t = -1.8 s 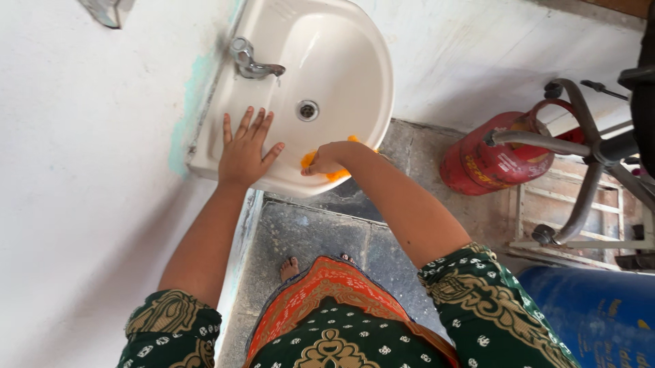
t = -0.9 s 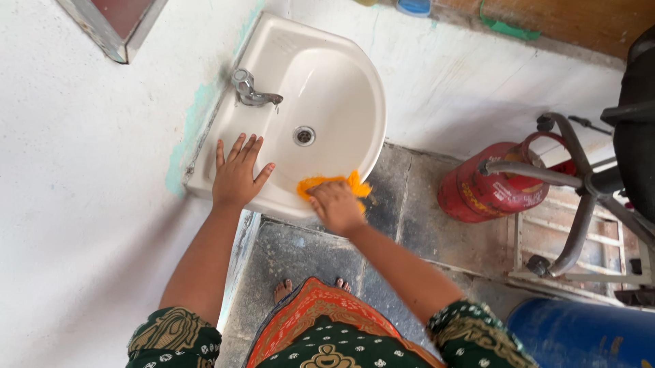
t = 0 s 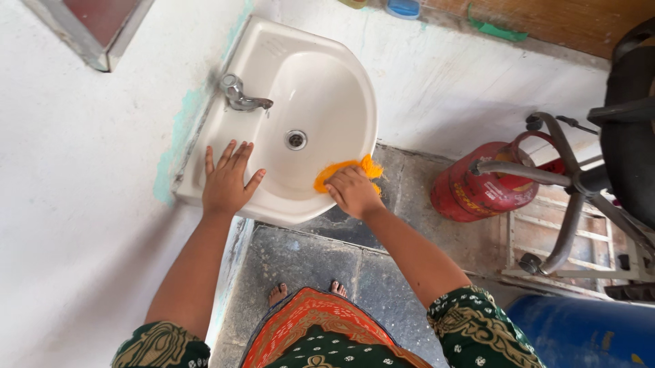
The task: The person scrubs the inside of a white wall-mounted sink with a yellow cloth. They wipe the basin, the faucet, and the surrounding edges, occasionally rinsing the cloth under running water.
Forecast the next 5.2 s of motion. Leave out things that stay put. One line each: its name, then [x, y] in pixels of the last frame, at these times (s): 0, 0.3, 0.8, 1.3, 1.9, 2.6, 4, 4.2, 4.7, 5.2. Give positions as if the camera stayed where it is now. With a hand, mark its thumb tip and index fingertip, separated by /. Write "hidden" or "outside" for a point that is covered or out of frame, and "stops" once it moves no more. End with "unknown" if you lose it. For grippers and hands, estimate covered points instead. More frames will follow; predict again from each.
yellow-orange scrubbing cloth: [348, 172] [321, 192] [349, 176] [278, 190] [235, 141] [249, 191] [367, 143] [371, 122] [372, 121] [374, 118]
left hand: [262, 170]/[249, 144] [263, 169]/[249, 143] [266, 166]/[251, 140] [212, 167]/[205, 140] [182, 168]/[183, 145] [187, 160]/[189, 137] [274, 176]/[258, 151] [273, 178]/[258, 153] [275, 178]/[259, 153] [270, 103]/[254, 78]
right hand: [326, 186]/[328, 184] [291, 206]/[298, 195] [325, 189]/[325, 186] [261, 214]/[253, 192] [224, 173]/[223, 160] [230, 223]/[226, 195] [356, 158]/[355, 152] [359, 138]/[355, 127] [358, 138]/[358, 117] [362, 134]/[367, 113]

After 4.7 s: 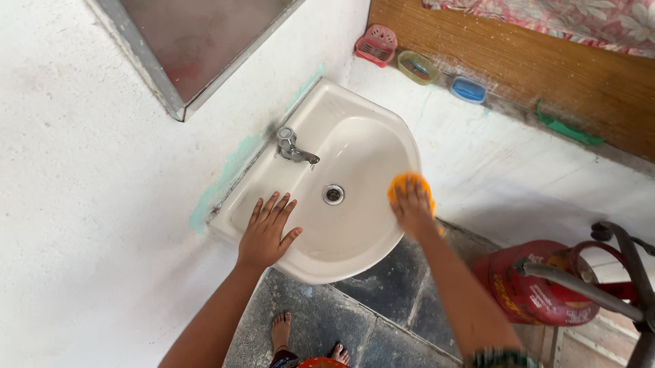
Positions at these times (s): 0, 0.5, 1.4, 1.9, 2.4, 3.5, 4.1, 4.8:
yellow-orange scrubbing cloth: [410, 191] [413, 188] [342, 104] [339, 116] [397, 140] [377, 141] [393, 177] [376, 212]
left hand: [299, 230]/[292, 202] [313, 160]/[304, 134] [312, 129]/[315, 102] [307, 135]/[315, 106] [307, 132]/[316, 103] [308, 131]/[317, 102] [308, 126]/[316, 98] [309, 125]/[316, 98]
right hand: [392, 205]/[398, 184] [397, 202]/[407, 182] [329, 119]/[320, 110] [332, 127]/[323, 119] [390, 157]/[378, 143] [358, 166]/[355, 149] [367, 202]/[371, 187] [340, 234]/[339, 220]

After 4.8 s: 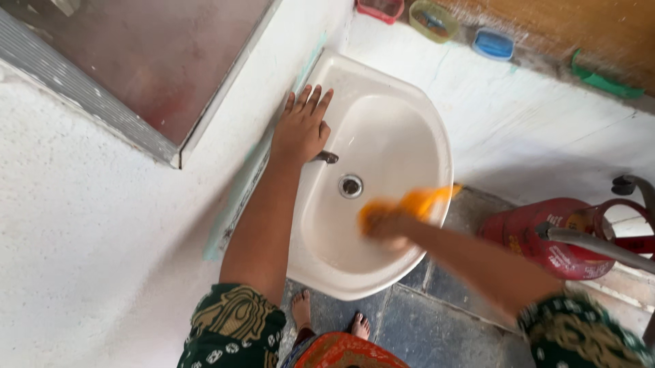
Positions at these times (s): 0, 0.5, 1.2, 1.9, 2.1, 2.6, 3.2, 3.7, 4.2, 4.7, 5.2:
yellow-orange scrubbing cloth: [398, 212] [389, 238] [436, 184] [432, 129] [403, 90] [359, 118] [356, 100] [345, 92] [398, 104] [393, 106] [395, 99]
right hand: [361, 241]/[357, 221] [365, 264]/[359, 258] [421, 205]/[428, 179] [413, 148]/[425, 124] [378, 102]/[384, 79] [345, 138]/[333, 120] [338, 124]/[330, 112] [323, 114]/[320, 92] [370, 112]/[378, 91] [367, 116]/[372, 92] [364, 106]/[374, 84]

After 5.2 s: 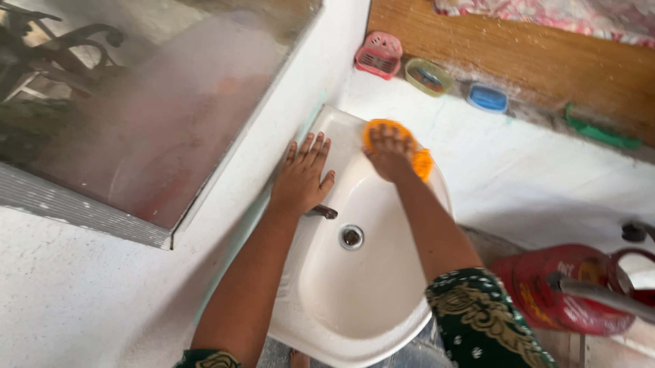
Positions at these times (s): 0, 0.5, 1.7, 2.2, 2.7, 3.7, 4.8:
yellow-orange scrubbing cloth: [395, 143] [406, 151] [369, 184] [374, 207] [390, 194] [416, 255] [372, 312]
left hand: [330, 174]/[325, 139] [330, 172]/[325, 141] [330, 175]/[327, 146] [332, 173]/[328, 145] [331, 173]/[327, 144] [331, 169]/[327, 143] [247, 317]/[248, 290]
right hand: [365, 150]/[374, 128] [383, 157]/[384, 137] [374, 177]/[364, 169] [362, 208]/[356, 199] [367, 200]/[356, 194] [397, 274]/[386, 253] [352, 335]/[339, 312]

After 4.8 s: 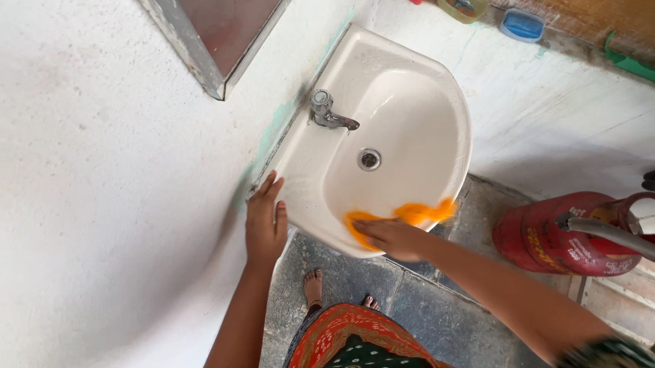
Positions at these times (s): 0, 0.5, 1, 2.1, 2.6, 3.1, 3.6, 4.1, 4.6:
yellow-orange scrubbing cloth: [387, 223] [438, 205] [447, 196] [416, 69] [393, 65] [364, 92] [374, 89] [369, 76] [442, 93]
left hand: [280, 202]/[281, 180] [321, 196]/[320, 175] [335, 197]/[339, 178] [336, 198]/[332, 178] [337, 199]/[333, 181] [336, 201]/[333, 182] [339, 203]/[333, 181] [338, 199]/[328, 175] [336, 197]/[326, 174]
right hand: [368, 240]/[356, 223] [420, 213]/[423, 200] [435, 209]/[443, 188] [402, 80]/[396, 61] [378, 87]/[371, 77] [352, 112]/[344, 109] [364, 110]/[355, 101] [355, 92]/[345, 75] [432, 112]/[432, 89]

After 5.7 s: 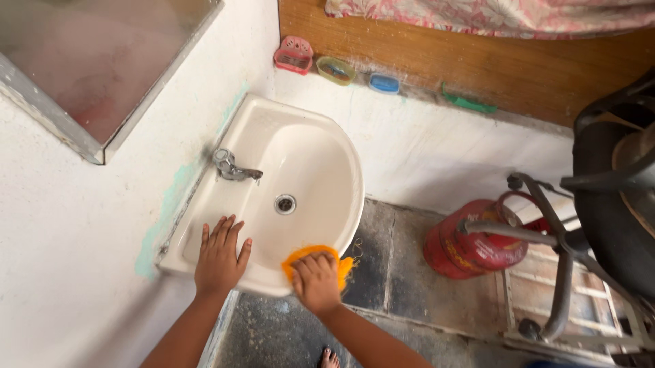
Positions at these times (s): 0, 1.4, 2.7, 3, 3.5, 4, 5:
yellow-orange scrubbing cloth: [315, 265] [220, 240] [317, 251] [339, 237] [357, 191] [324, 241] [330, 223]
left hand: [248, 240]/[240, 223] [136, 217]/[161, 192] [240, 238]/[231, 212] [248, 241]/[235, 215] [250, 240]/[236, 216] [253, 236]/[236, 212] [246, 236]/[231, 214]
right hand: [297, 272]/[296, 264] [190, 267]/[183, 239] [299, 267]/[298, 254] [318, 253]/[317, 244] [343, 208]/[341, 195] [298, 255]/[299, 253] [314, 244]/[308, 239]

